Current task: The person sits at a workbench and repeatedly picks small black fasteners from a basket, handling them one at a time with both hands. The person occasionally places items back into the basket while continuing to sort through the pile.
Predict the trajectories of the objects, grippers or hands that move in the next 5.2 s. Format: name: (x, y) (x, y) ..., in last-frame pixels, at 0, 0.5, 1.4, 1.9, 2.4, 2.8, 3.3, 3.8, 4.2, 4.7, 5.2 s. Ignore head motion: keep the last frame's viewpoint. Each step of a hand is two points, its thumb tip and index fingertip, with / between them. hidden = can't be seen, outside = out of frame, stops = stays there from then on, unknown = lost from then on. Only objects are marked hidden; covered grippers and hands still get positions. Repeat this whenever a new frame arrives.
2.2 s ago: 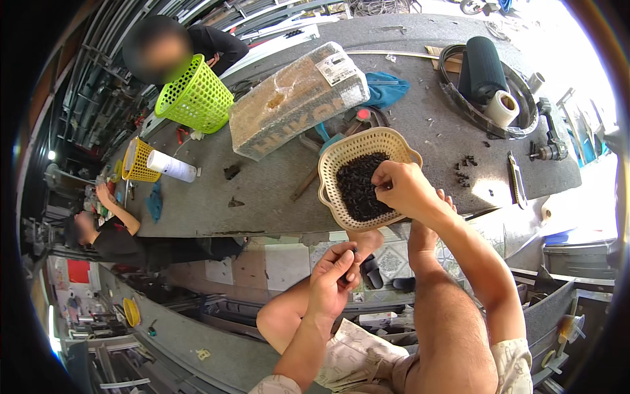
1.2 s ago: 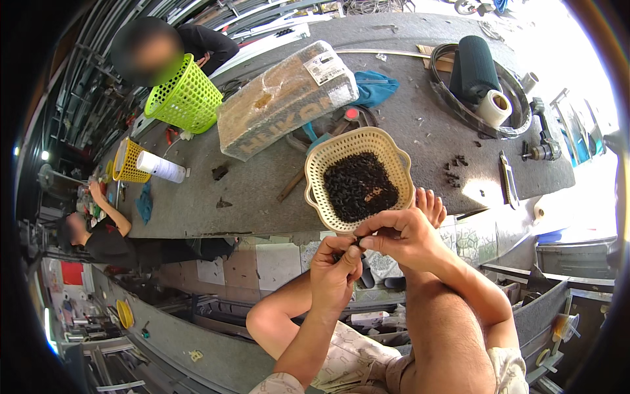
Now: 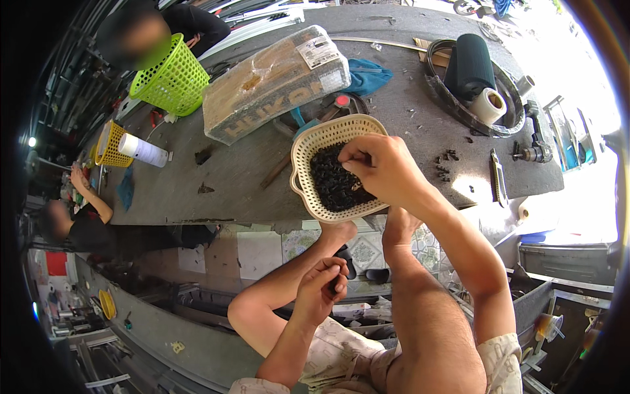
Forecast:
handful of small black fasteners: (333, 287) (337, 293) (333, 274) (336, 286) hidden hidden hidden hidden hidden (326, 279) (321, 272)
left hand: (334, 267)/(340, 263) (337, 278)/(344, 271) (325, 255)/(349, 257) (329, 264)/(343, 266) (328, 256)/(336, 246) (324, 252)/(327, 243) (331, 249)/(328, 244) (346, 249)/(340, 238) (315, 244)/(324, 245) (322, 249)/(336, 246) (322, 247)/(332, 238)
right hand: (351, 169)/(348, 159) (368, 196)/(367, 191) (362, 166)/(355, 160) (370, 191)/(368, 187) (365, 183)/(361, 173) (342, 230)/(337, 222) (341, 239)/(336, 232) (348, 243)/(342, 236) (367, 186)/(364, 180) (364, 198)/(362, 192) (357, 182)/(359, 176)

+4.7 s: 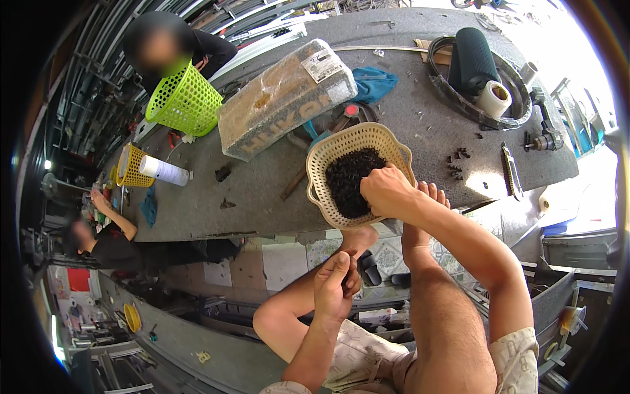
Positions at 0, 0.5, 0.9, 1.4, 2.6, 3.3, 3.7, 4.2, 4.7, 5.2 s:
handful of small black fasteners: (345, 284) (341, 277) hidden hidden hidden (349, 285) (345, 273) (343, 269) (341, 266) (340, 262)
left hand: (341, 255)/(354, 251) (341, 253)/(350, 244) (340, 240)/(346, 231) (348, 240)/(347, 235) (345, 241)/(348, 234) (349, 262)/(361, 256) (340, 253)/(354, 241) (344, 257)/(342, 250) (354, 256)/(348, 257) (362, 250)/(356, 243)
right hand: (380, 203)/(378, 198) (371, 188)/(373, 182) (364, 221)/(359, 210) (360, 232)/(355, 224) (351, 179)/(349, 171) (376, 198)/(378, 193) (375, 198)/(370, 189) (354, 238)/(347, 231) (360, 247)/(353, 239) (367, 246)/(359, 239)

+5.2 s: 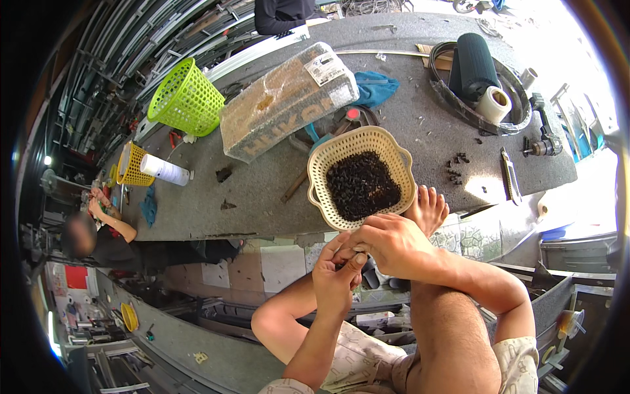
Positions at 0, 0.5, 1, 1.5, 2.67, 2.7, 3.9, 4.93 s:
handful of small black fasteners: (340, 264) (339, 272) (338, 280) hidden hidden hidden (343, 289) hidden
left hand: (362, 252)/(356, 245) (342, 260)/(346, 254) (339, 258)/(349, 247) (341, 254)/(339, 250) (357, 256)/(348, 258) (357, 255)/(348, 257) (342, 266)/(355, 259) (341, 262)/(342, 251)
right hand: (367, 248)/(359, 241) (378, 202)/(377, 197) (370, 202)/(371, 195) (352, 242)/(350, 235) (361, 247)/(357, 241) (361, 246)/(358, 241) (375, 206)/(375, 199) (358, 240)/(354, 231)

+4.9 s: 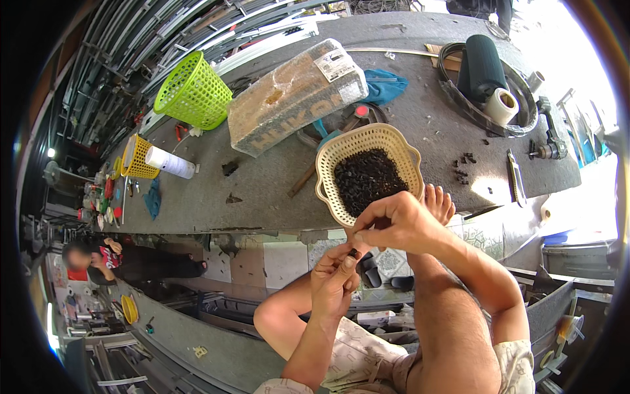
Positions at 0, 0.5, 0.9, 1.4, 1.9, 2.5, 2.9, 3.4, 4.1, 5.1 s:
small black fastener: hidden hidden hidden hidden hidden (350, 256) (351, 255) (352, 253) (353, 255) (358, 230)
left hand: (347, 258)/(349, 247) (349, 259)/(343, 257) (355, 260)/(347, 259) (367, 258)/(361, 248) (350, 261)/(357, 257) (346, 262)/(346, 252) (349, 263)/(346, 254) (347, 261)/(346, 254) (351, 259)/(349, 257) (348, 252)/(358, 250)
right hand: (366, 237)/(361, 228) (362, 248)/(353, 239) (362, 252)/(356, 244) (368, 253)/(364, 246) (374, 203)/(370, 199) (364, 244)/(361, 236) (361, 251)/(356, 244) (362, 250)/(354, 242) (360, 253)/(355, 244) (365, 239)/(356, 225)

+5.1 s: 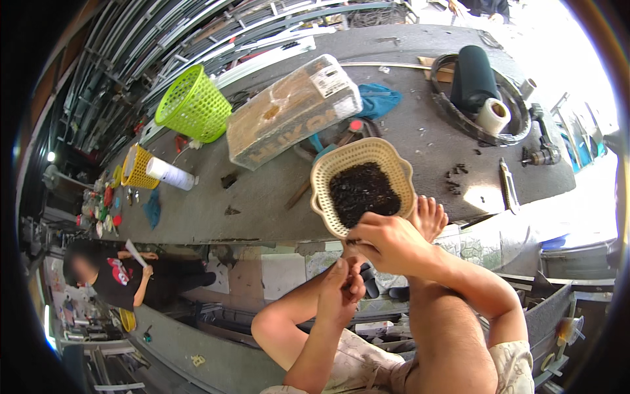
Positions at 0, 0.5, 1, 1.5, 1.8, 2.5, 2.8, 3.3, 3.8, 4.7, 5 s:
small black fastener: hidden hidden hidden (346, 271) (349, 265) (359, 270) hidden hidden hidden hidden hidden
left hand: (343, 262)/(353, 260) (338, 276)/(348, 270) (340, 274)/(354, 272) (337, 276)/(341, 270) (343, 272)/(343, 268) (360, 273)/(353, 263) (356, 269)/(354, 264) (344, 273)/(351, 266) (336, 268)/(339, 260) (351, 266)/(345, 256) (353, 256)/(349, 248)
right hand: (358, 249)/(350, 236) (385, 191)/(384, 179) (361, 206)/(372, 201) (359, 238)/(356, 230) (356, 260)/(349, 253) (363, 268)/(355, 260) (371, 252)/(361, 243) (370, 208)/(371, 203) (356, 251)/(351, 243) (353, 257)/(349, 252) (359, 252)/(353, 245)

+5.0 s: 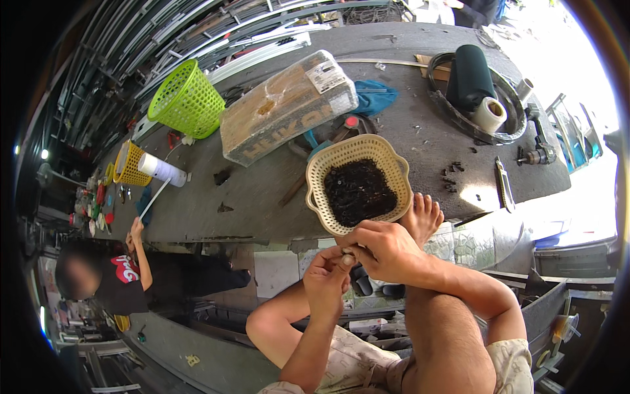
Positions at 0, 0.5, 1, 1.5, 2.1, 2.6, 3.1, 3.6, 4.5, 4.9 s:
left hand: (349, 254)/(345, 246) (331, 252)/(332, 241) (337, 275)/(342, 266) (342, 258)/(345, 247) (349, 256)/(346, 253) (357, 262)/(349, 254) (342, 259)/(344, 262) (343, 265)/(349, 257) (334, 263)/(339, 248) (338, 260)/(338, 254)
right hand: (355, 249)/(349, 242) (383, 199)/(381, 193) (359, 210)/(362, 205) (360, 239)/(358, 230) (359, 247)/(354, 239) (359, 255)/(356, 249) (365, 210)/(363, 204) (355, 218)/(356, 212) (357, 203)/(357, 200) (357, 243)/(352, 235)

